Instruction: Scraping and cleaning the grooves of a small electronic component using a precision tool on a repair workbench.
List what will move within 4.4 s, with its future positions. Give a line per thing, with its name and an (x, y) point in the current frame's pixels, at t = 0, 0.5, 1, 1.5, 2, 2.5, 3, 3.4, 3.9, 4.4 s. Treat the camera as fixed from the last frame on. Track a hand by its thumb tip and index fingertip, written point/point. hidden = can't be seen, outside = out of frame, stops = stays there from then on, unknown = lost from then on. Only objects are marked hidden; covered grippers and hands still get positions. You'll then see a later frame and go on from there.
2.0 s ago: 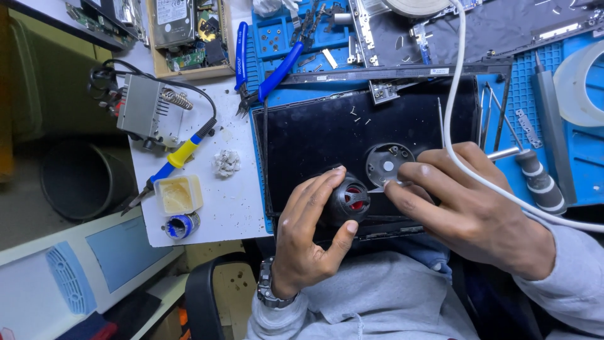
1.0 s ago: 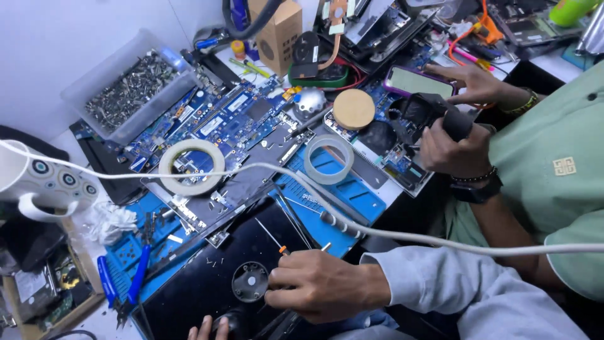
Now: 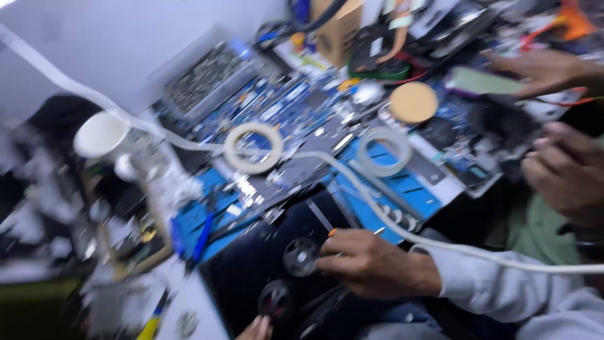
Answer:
silver precision craft knife: (377, 232) (301, 267) (318, 284) (325, 281) (288, 275) (299, 297) (298, 285) (302, 293) (311, 317) (298, 290)
large crumpled white tissue: (178, 190) (178, 190) (178, 190) (180, 185) (237, 295) (257, 290) (255, 289) (264, 293) (270, 317) (210, 304)
right hand: (325, 268)/(318, 269) (318, 266)/(295, 264) (326, 291)/(309, 281) (334, 289)/(318, 279) (293, 295)/(274, 279) (294, 311)/(268, 292) (298, 294)/(278, 283) (298, 303)/(279, 290) (302, 328)/(283, 319) (306, 305)/(291, 288)

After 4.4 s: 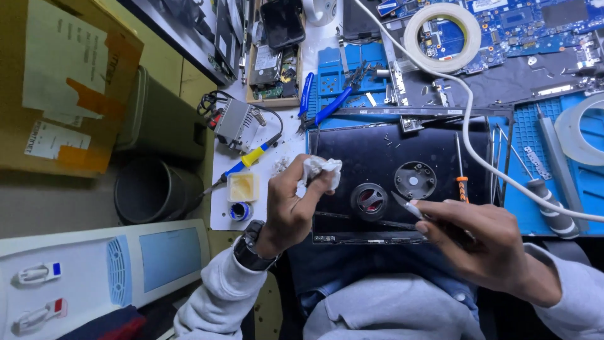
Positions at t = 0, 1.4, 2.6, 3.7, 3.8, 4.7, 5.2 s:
silver precision craft knife: (421, 214) hidden (421, 209) (416, 223) (419, 224) (412, 232) (400, 240)
large crumpled white tissue: (320, 173) (355, 126) stops
left hand: (328, 174)/(329, 173) (372, 236)/(368, 174) (358, 212)/(363, 173) (359, 213)/(363, 172) (360, 215)/(364, 172) (362, 210)/(364, 171) (361, 205)/(363, 169)
right hand: (420, 231)/(415, 208) outside (388, 206)/(400, 206) (392, 209)/(401, 206) (395, 210)/(405, 209) (392, 210)/(402, 212) (384, 218)/(390, 215)

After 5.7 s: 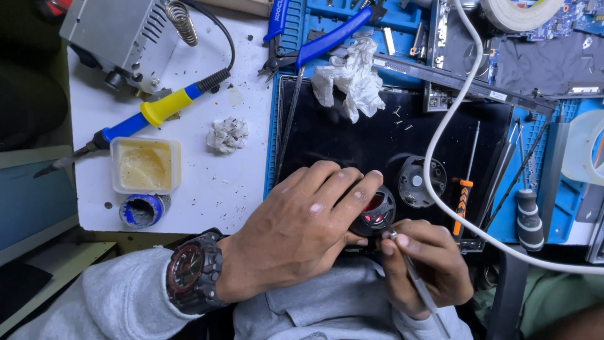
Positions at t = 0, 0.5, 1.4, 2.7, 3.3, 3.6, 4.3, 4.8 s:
silver precision craft knife: (417, 283) (427, 281) (429, 286) (404, 293) (414, 294) (401, 295) (400, 299) (461, 257)
left hand: (355, 230)/(378, 176) (356, 231)/(378, 177) (358, 236)/(378, 179) (362, 238)/(377, 182) (369, 242)/(375, 180) stops
right hand: (387, 240)/(403, 241) (391, 234)/(404, 233) (386, 243)/(398, 238) (372, 243)/(385, 245) (383, 244)/(395, 242) (374, 243)/(385, 243) (373, 243)/(384, 242) (413, 240)/(412, 229)

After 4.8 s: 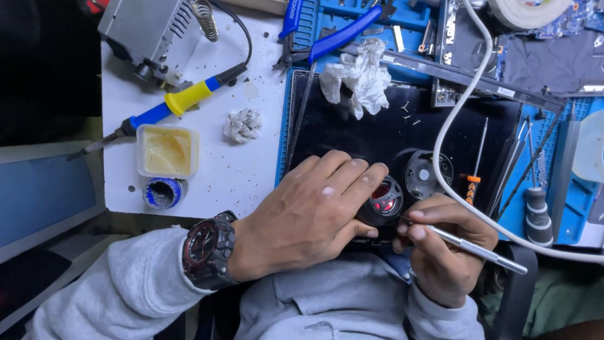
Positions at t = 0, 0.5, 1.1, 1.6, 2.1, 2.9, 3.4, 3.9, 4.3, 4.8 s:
silver precision craft knife: (464, 245) (450, 248) (449, 259) (455, 258) (445, 264) (467, 238) (457, 260) (446, 272) (416, 280) (450, 271)
left hand: (374, 231)/(383, 170) (376, 229)/(382, 169) (392, 230)/(389, 165) (393, 229)/(389, 163) (386, 230)/(385, 166) (382, 228)/(397, 168) (384, 231)/(391, 168) (385, 233)/(387, 170) (372, 229)/(385, 171) (381, 235)/(380, 171)
right hand: (417, 228)/(417, 218) (407, 224)/(406, 216) (412, 213)/(418, 209) (413, 212)/(420, 210) (395, 231)/(403, 223) (410, 203)/(413, 196) (403, 218)/(412, 214) (392, 227)/(403, 223) (379, 225)/(389, 225) (404, 221)/(413, 217)

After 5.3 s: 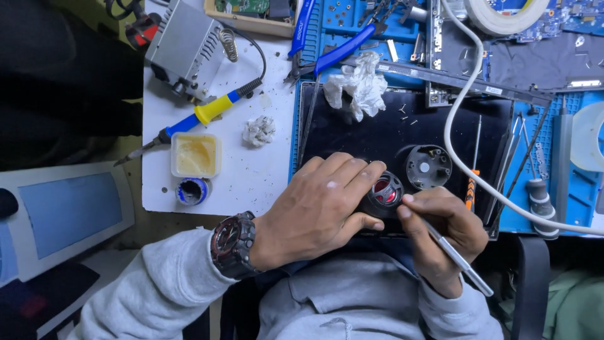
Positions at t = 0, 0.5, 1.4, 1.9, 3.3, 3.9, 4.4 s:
silver precision craft knife: (448, 248) (449, 252) (465, 231) (465, 219) (439, 260) (477, 255) (489, 248)
left hand: (384, 227)/(381, 168) (383, 226)/(382, 167) (379, 228)/(383, 169) (368, 224)/(383, 170) (377, 222)/(382, 166) (366, 196)/(401, 182) (369, 195)/(399, 181)
right hand: (403, 208)/(410, 203) (403, 213)/(407, 208) (414, 199)/(417, 198) (410, 200)/(413, 196) (392, 225)/(397, 219) (421, 226)/(427, 222) (438, 228)/(443, 227)

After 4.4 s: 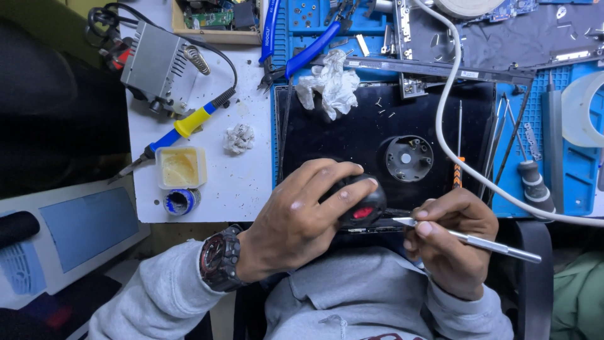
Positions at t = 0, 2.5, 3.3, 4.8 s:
black round speaker housing with red center: (359, 201) hidden hidden (359, 175)
silver precision craft knife: (469, 239) hidden (417, 278) (435, 305)
large crumpled white tissue: (328, 85) (361, 171) (373, 211) (372, 235)
left hand: (344, 196)/(371, 180) (349, 193)/(352, 155) (365, 226)/(373, 188) (375, 239)/(376, 208)
right hand: (418, 222)/(424, 221) (437, 141)/(411, 132) (390, 252)/(400, 236) (392, 267)/(403, 259)

